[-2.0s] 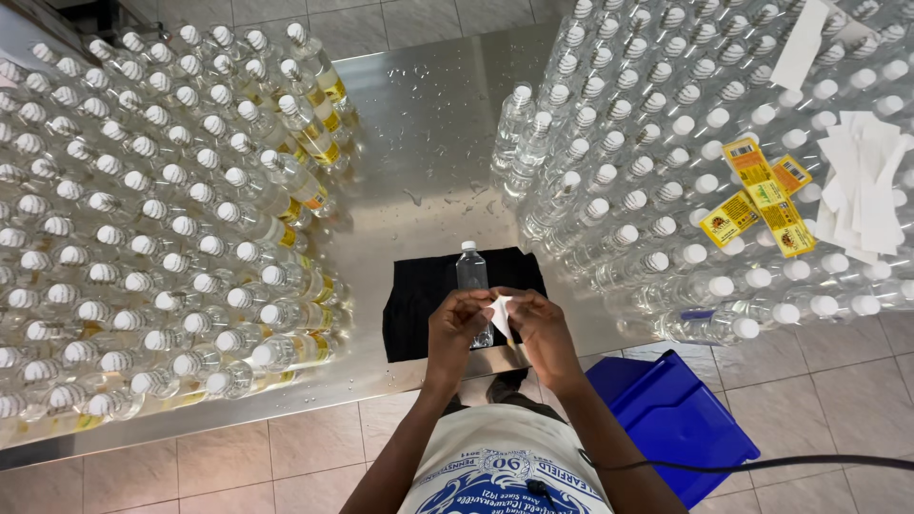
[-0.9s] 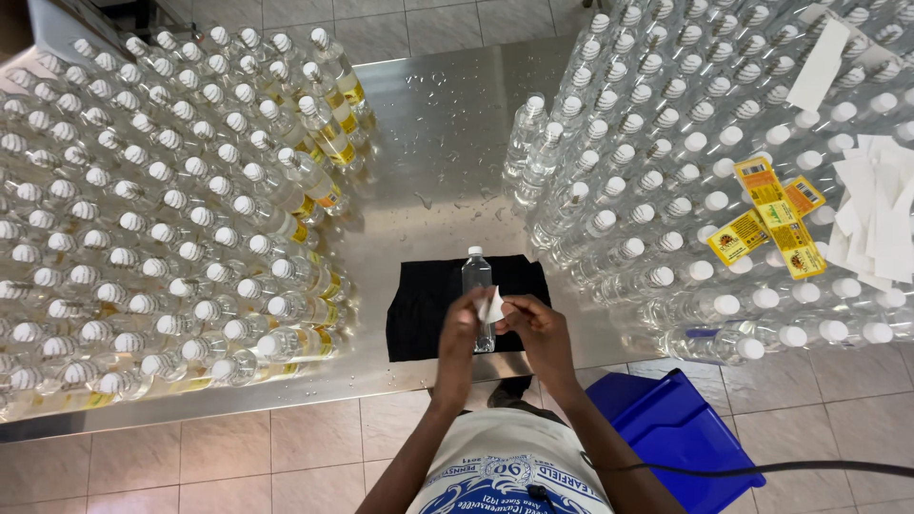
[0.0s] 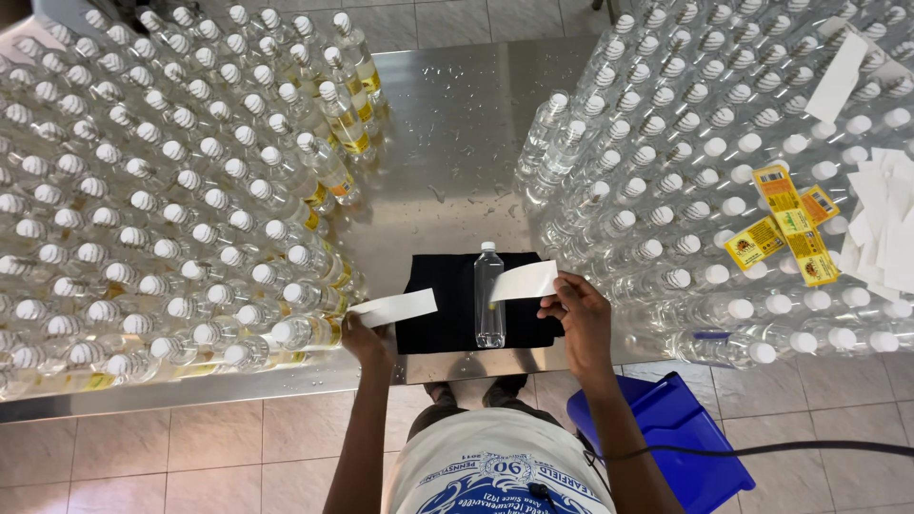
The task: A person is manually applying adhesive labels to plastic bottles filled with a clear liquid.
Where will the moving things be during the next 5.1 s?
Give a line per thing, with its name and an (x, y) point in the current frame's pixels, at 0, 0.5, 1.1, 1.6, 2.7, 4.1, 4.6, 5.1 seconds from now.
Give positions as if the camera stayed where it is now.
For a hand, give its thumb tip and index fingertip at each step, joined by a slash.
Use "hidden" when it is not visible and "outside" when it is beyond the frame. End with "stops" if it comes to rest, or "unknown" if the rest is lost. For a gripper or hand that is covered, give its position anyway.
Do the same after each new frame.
clear plastic bottle with white cap: (490, 297) (490, 297) (490, 297) (490, 297) (490, 297) (428, 304) (352, 337) (341, 324)
yellow adhesive label: (523, 281) (489, 286) (471, 296) (489, 313) (491, 318) (454, 320) (370, 348) (361, 335)
white backing paper strip: (394, 307) (416, 353) (416, 353) (416, 353) (416, 353) (416, 353) (413, 351) (463, 317)
left hand: (355, 310)/(356, 304) (485, 314)/(466, 286) (470, 300)/(472, 304) (474, 318)/(472, 328) (476, 321)/(475, 333) (484, 332)/(454, 282) (385, 340)/(341, 332) (381, 330)/(346, 347)
right hand: (557, 285)/(552, 277) (515, 289)/(509, 283) (506, 328)/(507, 331) (502, 315)/(511, 316) (505, 321)/(518, 320) (461, 344)/(470, 301) (426, 329)/(427, 300) (492, 304)/(495, 309)

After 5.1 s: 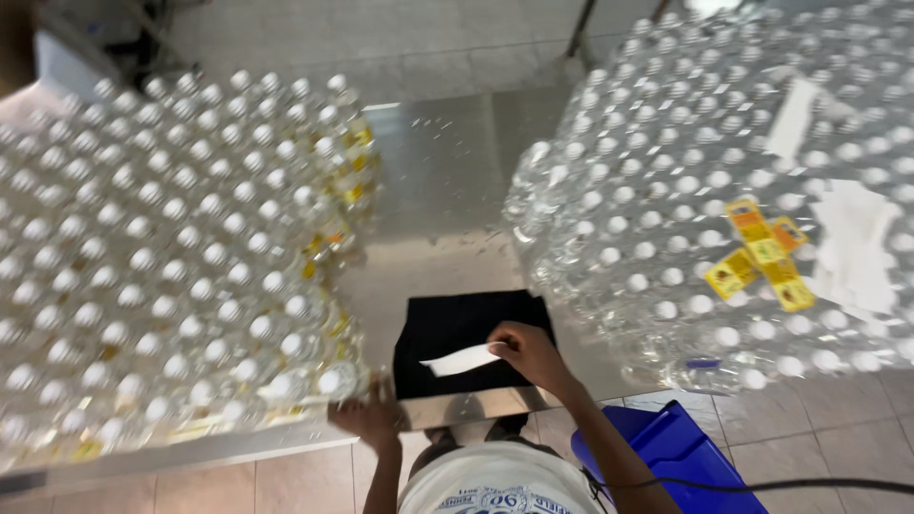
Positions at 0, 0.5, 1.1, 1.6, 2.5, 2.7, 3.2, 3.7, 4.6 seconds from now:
white backing paper strip: (461, 360) (868, 231) hidden hidden hidden hidden hidden hidden hidden
clear plastic bottle with white cap: (641, 316) (641, 316) (641, 316) (641, 316) (641, 316) (641, 316) (549, 353) (476, 339) (484, 339)
yellow adhesive label: (768, 254) (768, 254) (768, 249) (776, 245) (478, 360) (470, 376) (409, 400) (427, 400) (498, 351)
left hand: (378, 377)/(344, 397) (391, 407)/(380, 385) (508, 336)/(499, 331) (498, 344)/(492, 337) (481, 347)/(492, 337) (473, 359)/(485, 351) (401, 376)/(408, 363) (427, 385)/(428, 368) (460, 329)/(448, 315)
right hand: (488, 344)/(492, 349) (875, 272)/(901, 270) (771, 285)/(787, 268) (798, 277)/(792, 269) (643, 326)/(687, 317) (618, 315)/(675, 314) (538, 334)/(575, 310) (453, 320)/(487, 299) (545, 378)/(535, 377)

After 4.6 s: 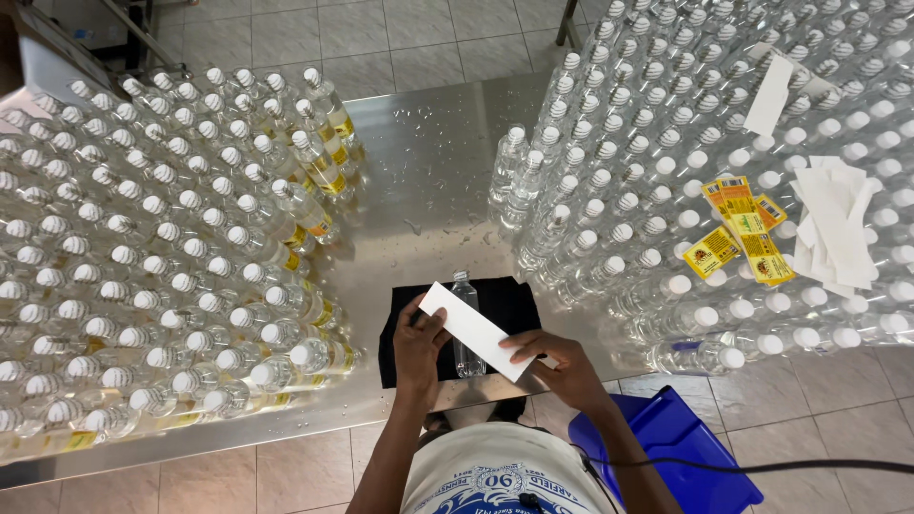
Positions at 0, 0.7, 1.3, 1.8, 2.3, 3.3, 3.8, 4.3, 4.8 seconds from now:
yellow adhesive label: (476, 331) (475, 320) (486, 349) (475, 335) (472, 334) (481, 319) (473, 332) (528, 291) (476, 313)
white backing paper strip: (476, 331) (473, 317) (479, 349) (467, 339) (469, 328) (473, 313) (461, 323) (403, 325) (391, 318)
left hand: (439, 310)/(429, 297) (465, 315)/(470, 307) (468, 324)/(469, 315) (469, 326)/(472, 315) (459, 324)/(461, 313) (450, 320)/(462, 300) (449, 308)/(467, 304) (370, 334)/(363, 331) (463, 328)/(457, 312)
right hand: (521, 356)/(511, 355) (475, 326)/(472, 299) (475, 319)/(472, 311) (479, 325)/(475, 312) (492, 321)/(486, 325) (498, 315)/(499, 309) (483, 328)/(479, 318) (549, 299)/(546, 289) (490, 312)/(491, 299)

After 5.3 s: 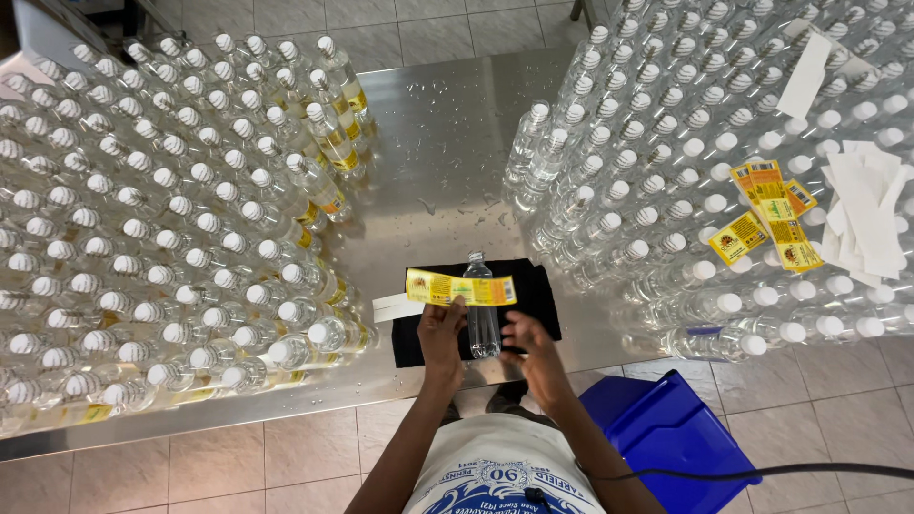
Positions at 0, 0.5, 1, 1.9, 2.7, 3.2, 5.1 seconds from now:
clear plastic bottle with white cap: (481, 306) (481, 306) (481, 306) (481, 306) (448, 298) (429, 325) (321, 224)
yellow adhesive label: (460, 288) (482, 316) (479, 329) (483, 326) (488, 312) (455, 336) (331, 233)
white backing paper strip: (398, 306) (398, 306) (398, 306) (398, 306) (398, 306) (398, 306) (866, 204)
left hand: (461, 298)/(455, 292) (476, 321)/(471, 333) (475, 332)/(469, 350) (482, 332)/(456, 332) (502, 323)/(483, 298) (479, 339)/(457, 304) (757, 479)/(769, 472)
right hand: (520, 322)/(509, 312) (497, 318)/(502, 320) (493, 328)/(510, 322) (477, 330)/(520, 311) (479, 344)/(531, 289) (458, 363)/(450, 309) (836, 191)/(875, 178)

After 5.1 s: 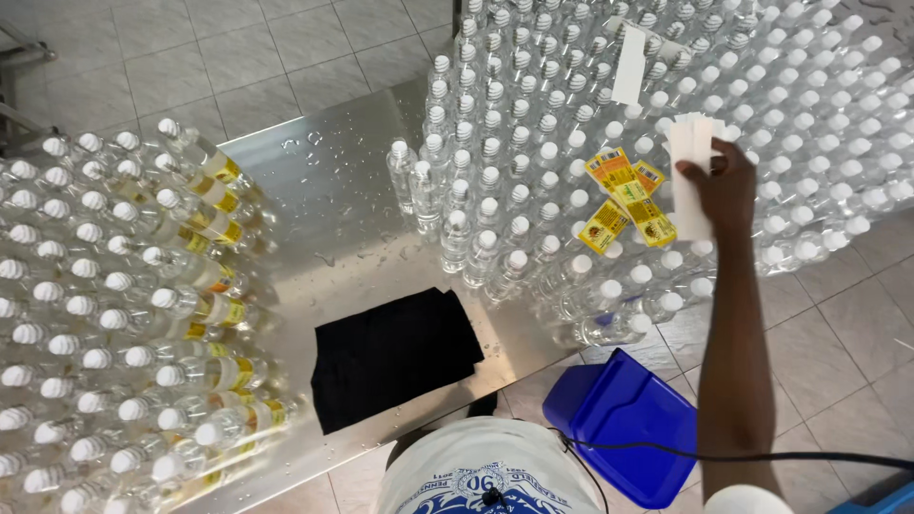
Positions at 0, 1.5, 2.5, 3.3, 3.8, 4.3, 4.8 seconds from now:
clear plastic bottle with white cap: (507, 278) (507, 278) (509, 284) (388, 338) (381, 343) stops
yellow adhesive label: (634, 198) (640, 196) (378, 382) (350, 389) (362, 347) (395, 350) (415, 372)
white backing paper strip: hidden hidden hidden hidden (362, 343) (397, 349) (416, 371)
left hand: outside (482, 431)/(496, 429) (378, 386)/(369, 375) (342, 391)/(343, 382) (358, 371)/(351, 348) (378, 353)/(384, 351) (385, 350)/(394, 343)
right hand: (677, 167)/(706, 148) (659, 202)/(668, 192) (491, 284)/(528, 279) (376, 362)/(410, 341) (380, 358)/(380, 354) (389, 362)/(387, 333) (412, 353)/(412, 327)

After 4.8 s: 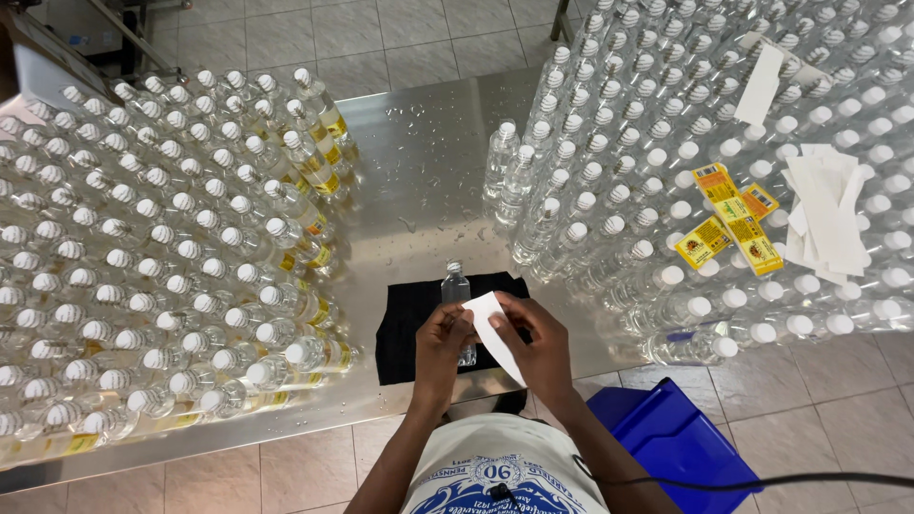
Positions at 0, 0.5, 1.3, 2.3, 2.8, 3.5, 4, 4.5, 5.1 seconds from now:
yellow adhesive label: (494, 336) (485, 355) (507, 371) (501, 312) (496, 321) (487, 318) (492, 323) (484, 339) (490, 347)
white backing paper strip: (494, 336) (485, 355) (507, 371) (501, 312) (496, 321) (487, 321) (451, 311) (474, 334) (480, 329)
left hand: (468, 310)/(475, 307) (479, 316)/(484, 303) (482, 316)/(493, 317) (488, 315)/(476, 296) (475, 315)/(470, 303) (481, 317)/(474, 306) (426, 307)/(413, 290) (481, 323)/(470, 292) (474, 318)/(487, 300)
right hand: (496, 316)/(499, 292) (504, 319)/(495, 321) (508, 310)/(499, 307) (484, 330)/(489, 296) (482, 326)/(487, 302) (499, 312)/(488, 305) (524, 332)/(517, 328) (500, 326)/(491, 320) (495, 325)/(484, 319)

